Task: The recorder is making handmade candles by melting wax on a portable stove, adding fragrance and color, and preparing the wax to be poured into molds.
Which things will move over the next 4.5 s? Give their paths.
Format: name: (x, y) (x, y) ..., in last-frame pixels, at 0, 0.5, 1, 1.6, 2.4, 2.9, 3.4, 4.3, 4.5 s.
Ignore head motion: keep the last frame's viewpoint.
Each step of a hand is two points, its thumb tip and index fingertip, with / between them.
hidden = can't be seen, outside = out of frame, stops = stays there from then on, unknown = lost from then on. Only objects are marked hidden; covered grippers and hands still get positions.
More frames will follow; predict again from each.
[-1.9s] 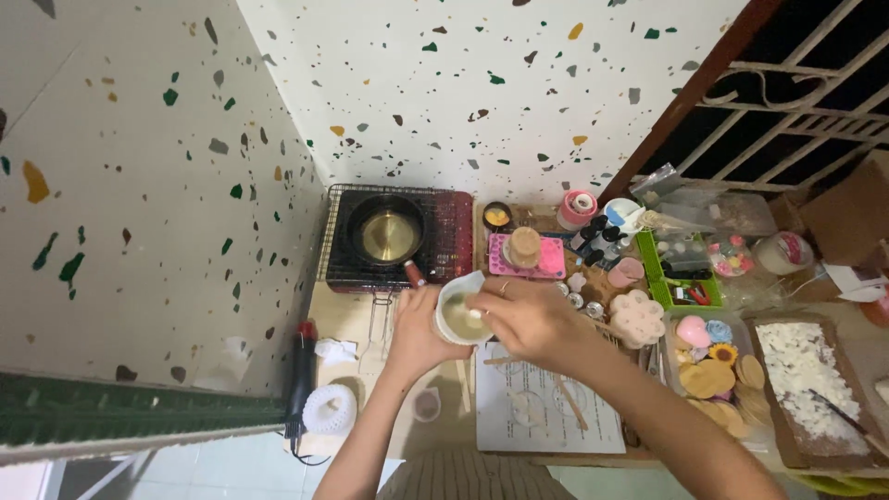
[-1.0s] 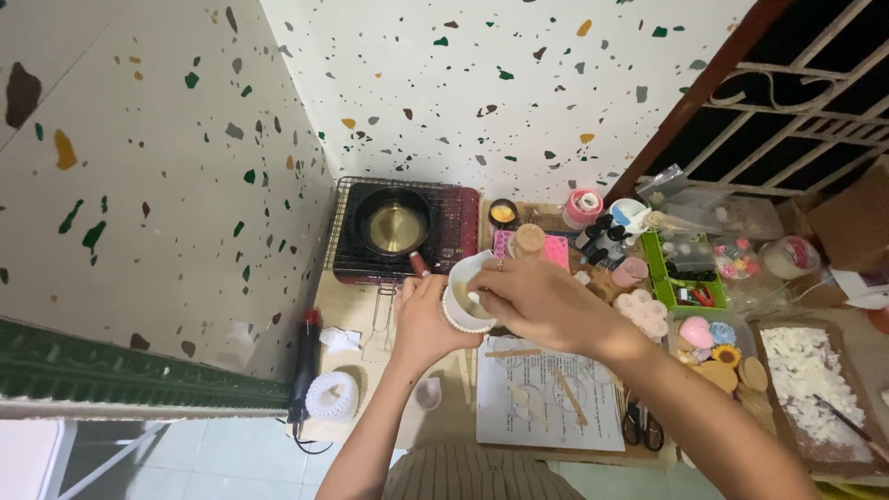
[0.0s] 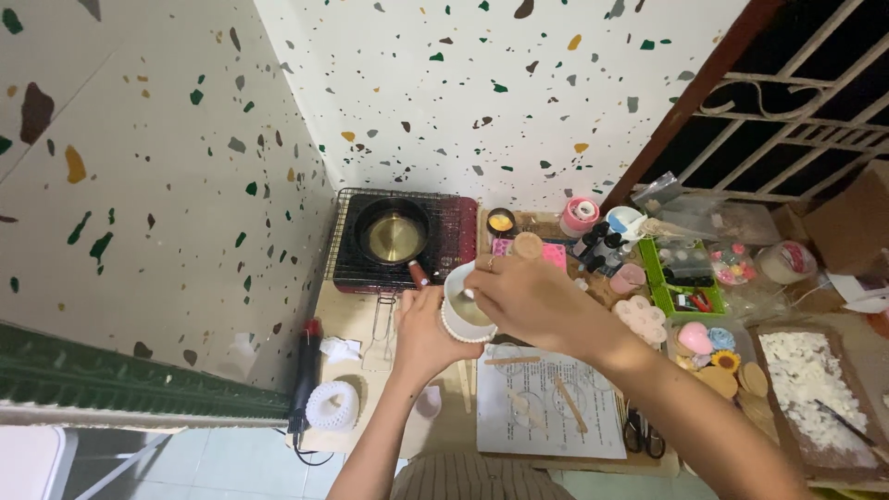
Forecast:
white plastic measuring cup: (467, 304) (464, 300) (461, 301) (464, 303) (459, 304) (459, 307) (460, 308) (445, 315) (439, 322)
metal stirring spoon: (468, 294) (470, 294) (469, 296) (462, 293) (467, 284) (478, 288) (476, 292) (450, 308) (445, 319)
left hand: (479, 347)/(458, 298) (478, 343)/(449, 299) (476, 343)/(448, 298) (477, 339)/(450, 297) (472, 337)/(439, 291) (476, 334)/(435, 283) (478, 335)/(440, 285) (453, 345)/(431, 317) (446, 349)/(427, 325)
right hand: (475, 305)/(472, 298) (475, 300)/(472, 295) (473, 300)/(473, 297) (469, 295)/(470, 294) (507, 317)/(491, 295) (536, 342)/(512, 311) (520, 344)/(499, 313) (473, 314)/(468, 289) (495, 322)/(495, 292)

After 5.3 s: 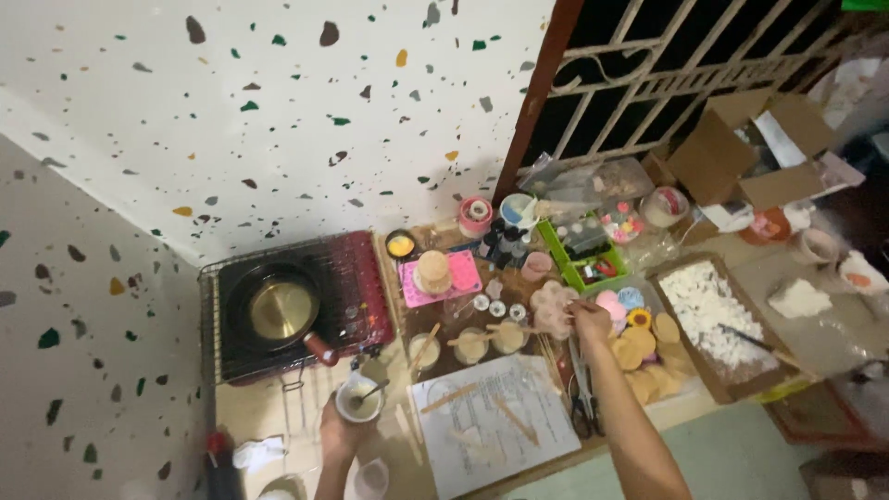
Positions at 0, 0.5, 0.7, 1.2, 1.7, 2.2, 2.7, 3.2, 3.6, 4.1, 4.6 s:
pink silicone measuring cup: (536, 265) (536, 265) (536, 265) (532, 263) (534, 260) (587, 358) (615, 444) (585, 452) (517, 416) (478, 425) (603, 433)
thin stirrer with pink tip: hidden hidden hidden hidden hidden hidden (676, 476) (701, 436) (662, 333) hidden hidden
left hand: (379, 409)/(356, 390) (364, 443)/(340, 425) (365, 441)/(344, 427) (427, 398)/(415, 381) (468, 393)/(468, 378) (569, 380)/(572, 323) (584, 452)/(605, 412) (567, 458)/(578, 437) (526, 456)/(502, 402) (447, 385)/(482, 389) (589, 368)/(620, 398)
right hand: (574, 305)/(571, 302) (559, 265)/(560, 262) (566, 275)/(561, 265) (548, 269)/(546, 261) (544, 256)/(546, 257) (632, 360)/(613, 345) (683, 494)/(673, 475) (692, 453)/(677, 441) (716, 341)/(698, 331) (564, 349)/(561, 354) (702, 416)/(702, 403)

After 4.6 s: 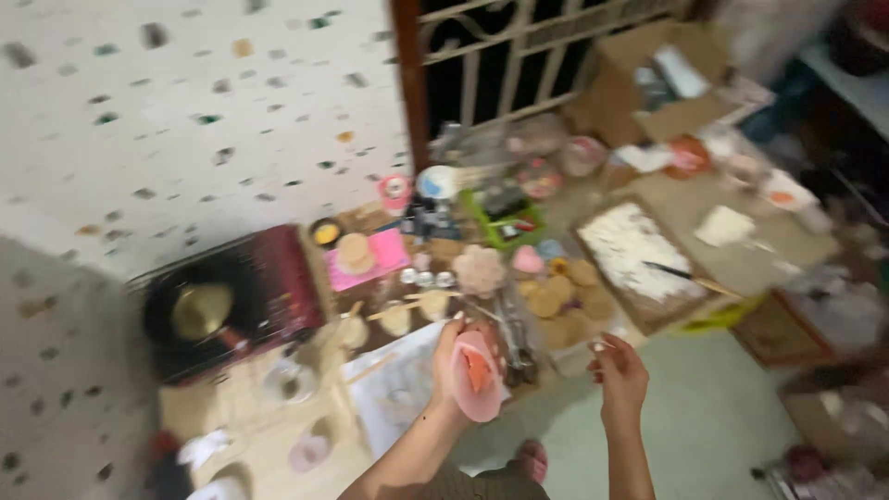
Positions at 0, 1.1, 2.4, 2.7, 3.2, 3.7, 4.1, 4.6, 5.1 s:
pink silicone measuring cup: (476, 375) outside outside outside outside outside outside outside outside
left hand: (459, 317)/(483, 340) outside outside outside outside outside outside outside outside
right hand: (599, 349)/(603, 337) outside outside outside outside outside outside outside outside

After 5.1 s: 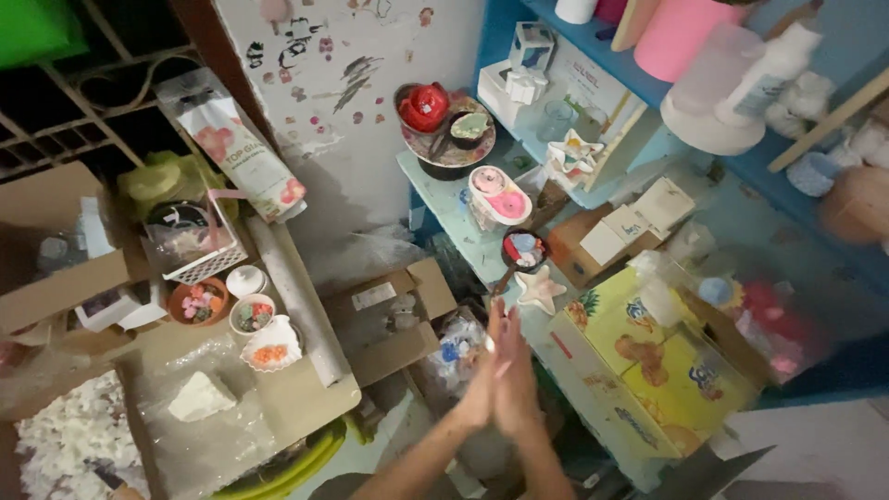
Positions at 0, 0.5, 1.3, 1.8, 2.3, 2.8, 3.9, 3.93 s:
pink silicone measuring cup: (501, 337) (513, 351) (572, 353) (560, 354) (446, 353) outside outside outside
left hand: (485, 338)/(495, 305) (517, 347)/(512, 326) (499, 337)/(519, 341) (497, 347)/(511, 357) (448, 346)/(475, 346) outside outside outside
right hand: (495, 352)/(512, 309) (546, 345)/(516, 325) (544, 359)/(571, 336) (534, 367)/(561, 348) (457, 347)/(481, 325) outside/(108, 470) outside outside

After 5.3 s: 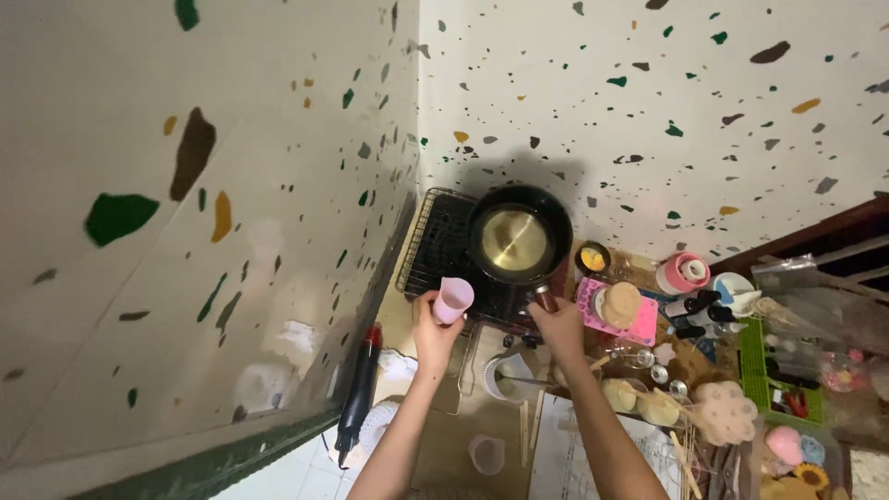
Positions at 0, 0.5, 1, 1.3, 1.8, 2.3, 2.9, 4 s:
pink silicone measuring cup: (451, 299) (470, 283) (473, 279) (474, 280) (476, 281) (461, 286) (448, 327) (618, 490)
black saucepan with wooden handle: (518, 236) (529, 226) (532, 223) (534, 221) (535, 221) (519, 230) (492, 251) (491, 255)
left hand: (460, 318)/(438, 297) (477, 301)/(455, 279) (481, 296)/(459, 274) (483, 296)/(460, 273) (484, 296)/(462, 275) (473, 304)/(448, 281) (459, 340)/(430, 315) outside/(598, 460)
right hand: (533, 306)/(541, 316) (546, 306)/(553, 307) (549, 304)/(559, 301) (552, 304)/(560, 301) (553, 306)/(562, 302) (538, 308)/(543, 314) (499, 309)/(502, 319) outside/(640, 472)

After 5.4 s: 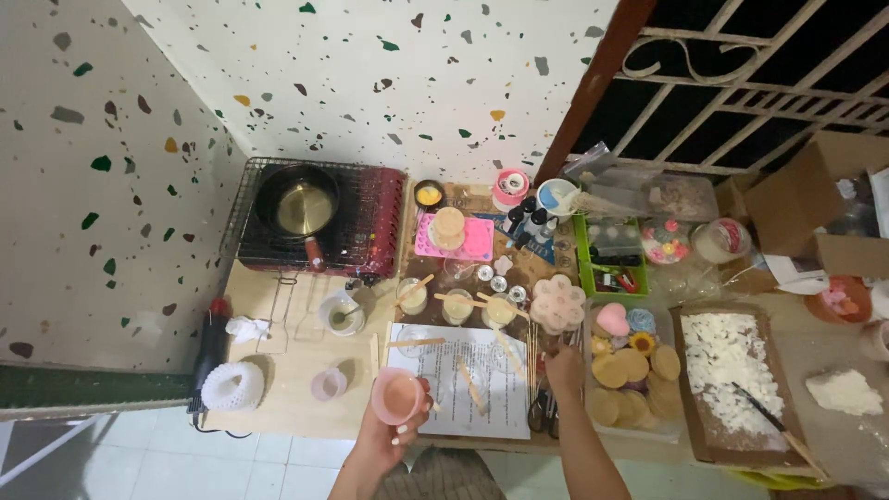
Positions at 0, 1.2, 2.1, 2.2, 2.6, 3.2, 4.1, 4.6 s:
pink silicone measuring cup: (397, 396) (422, 375) (362, 379) (362, 380) (359, 393) (378, 424) (343, 400) (332, 389)
small translucent lilac cup: (328, 383) (328, 383) (328, 383) (328, 383) (328, 383) (328, 383) (310, 359) (311, 352)
left hand: (399, 381)/(425, 389) (406, 344)/(429, 367) (358, 367)/(388, 375) (359, 367)/(388, 375) (347, 372)/(379, 389) (374, 399)/(395, 415) (326, 370)/(309, 352) (316, 373)/(300, 352)
right hand: (547, 353)/(552, 348) (637, 381)/(645, 375) (580, 331)/(568, 337) (574, 329)/(563, 338) (547, 343)/(551, 334) (358, 447)/(367, 390) (342, 409)/(340, 378) (325, 409)/(332, 363)

